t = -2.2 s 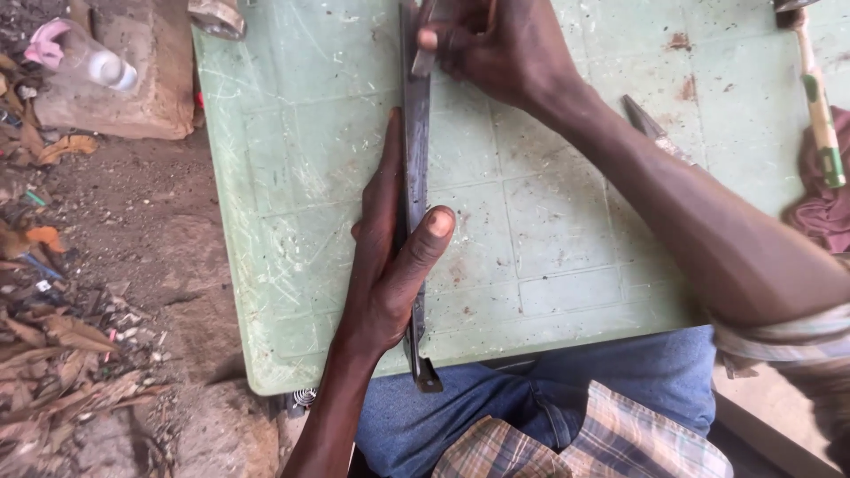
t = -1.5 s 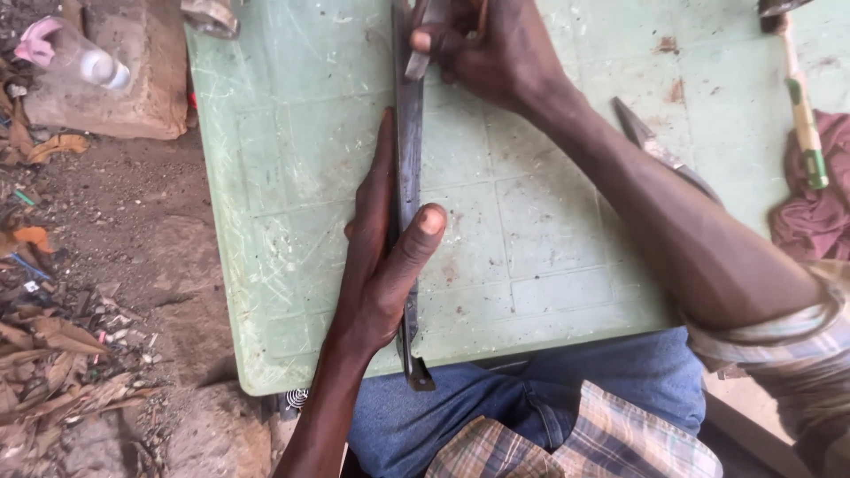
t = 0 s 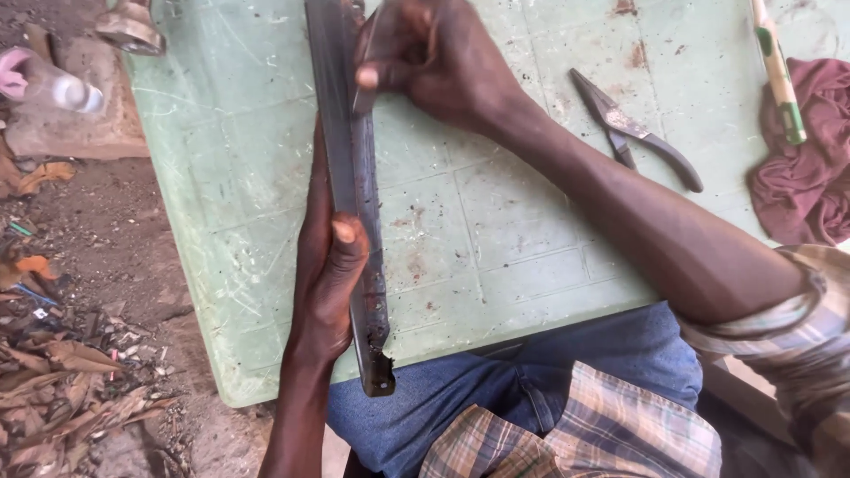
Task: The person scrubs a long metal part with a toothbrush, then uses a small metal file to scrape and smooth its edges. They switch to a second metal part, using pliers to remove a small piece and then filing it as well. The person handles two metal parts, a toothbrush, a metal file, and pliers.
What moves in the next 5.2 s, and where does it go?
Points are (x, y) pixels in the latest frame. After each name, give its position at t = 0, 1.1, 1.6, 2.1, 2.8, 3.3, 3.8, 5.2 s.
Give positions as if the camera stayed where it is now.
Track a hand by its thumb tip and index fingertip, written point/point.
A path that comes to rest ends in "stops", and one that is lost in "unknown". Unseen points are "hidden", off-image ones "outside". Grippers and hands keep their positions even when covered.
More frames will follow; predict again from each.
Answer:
long dark metal panel: (351, 179) (339, 192) (342, 194) (347, 196) (337, 186) (340, 189) (343, 184) (346, 171)
small flat metal file: (368, 64) (365, 118) (363, 142) (368, 145) (366, 84) (374, 111) (374, 97) (387, 210)
left hand: (348, 220)/(328, 123) (330, 217)/(321, 117) (330, 216)/(322, 120) (339, 225)/(327, 122) (326, 221)/(319, 121) (326, 221)/(320, 119) (333, 214)/(322, 113) (334, 217)/(325, 118)
right hand: (349, 93)/(368, 85) (351, 134)/(374, 125) (351, 171)/(368, 163) (361, 154)/(373, 154) (358, 97)/(367, 92) (364, 141)/(368, 120) (359, 115)/(372, 118) (366, 230)/(376, 220)

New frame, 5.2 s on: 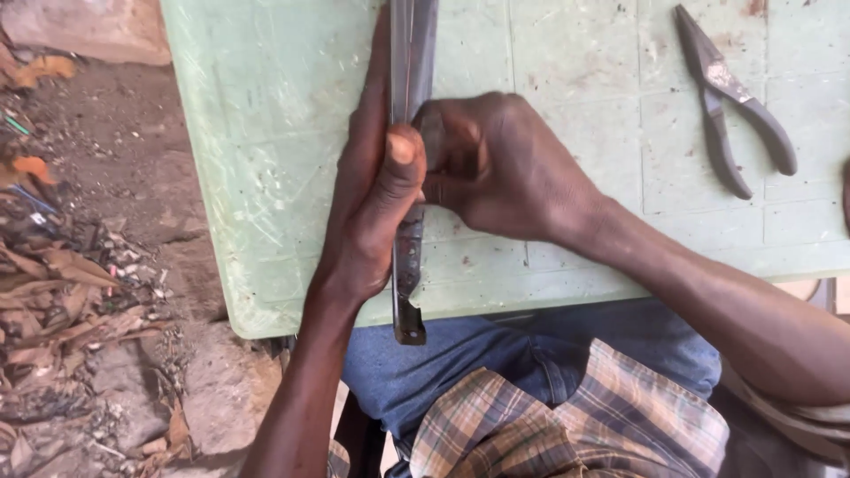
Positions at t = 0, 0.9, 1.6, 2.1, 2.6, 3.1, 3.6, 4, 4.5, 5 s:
long dark metal panel: (412, 100) (396, 116) (373, 160) (385, 283) (378, 180) (380, 194) (392, 174) (407, 156) (418, 126) (415, 108)
small flat metal file: (437, 159) (434, 120) hidden hidden (439, 219) (455, 217) (447, 215) (436, 244) (440, 249) (460, 242)
left hand: (401, 151)/(386, 34) (392, 148)/(387, 34) (388, 161)/(418, 89) (390, 170)/(426, 146) (419, 168)/(408, 178) (399, 184)/(424, 173) (443, 164)/(447, 129) (448, 148)/(436, 87) (445, 144)/(444, 72) (434, 135)/(416, 43)
right hand: (409, 179)/(426, 168) (408, 156)/(417, 142) (414, 159)/(446, 185) (414, 173)/(435, 183) (409, 240)/(442, 229) (427, 240)/(457, 225) (421, 243)/(440, 229) (416, 280)/(431, 271) (423, 278)/(425, 272) (447, 271)/(456, 256)

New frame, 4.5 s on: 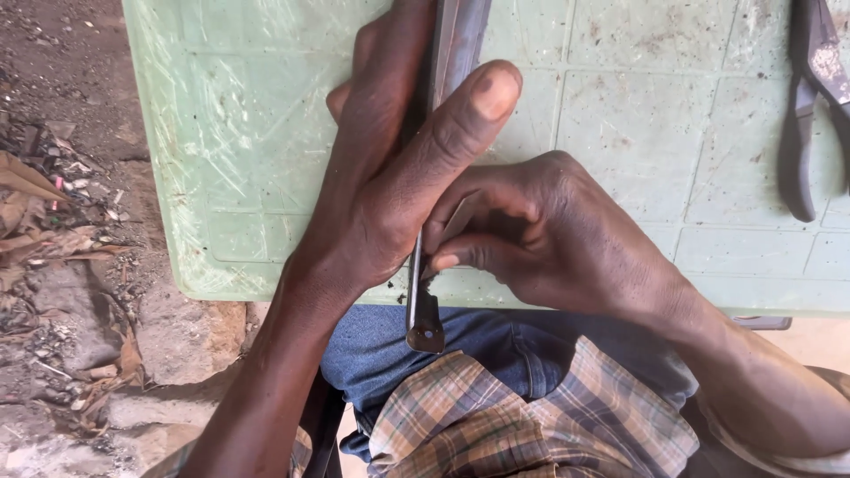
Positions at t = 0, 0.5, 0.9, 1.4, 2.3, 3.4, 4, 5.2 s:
long dark metal panel: (456, 53) (456, 23) (526, 51) (567, 46) (564, 58) (566, 46) (489, 52) (386, 0)
small flat metal file: (449, 228) (473, 221) (592, 236) (614, 227) (609, 215) (662, 218) (655, 294) (837, 372)
left hand: (500, 87)/outside (484, 71)/outside (536, 162)/outside (566, 156)/outside (542, 132)/outside (553, 123)/outside (473, 105)/outside (356, 99)/(342, 75)
right hand: (423, 262)/(426, 254) (452, 253)/(466, 237) (548, 264)/(561, 246) (578, 259)/(562, 241) (585, 230)/(567, 235) (654, 241)/(637, 221) (647, 308)/(658, 288) outside

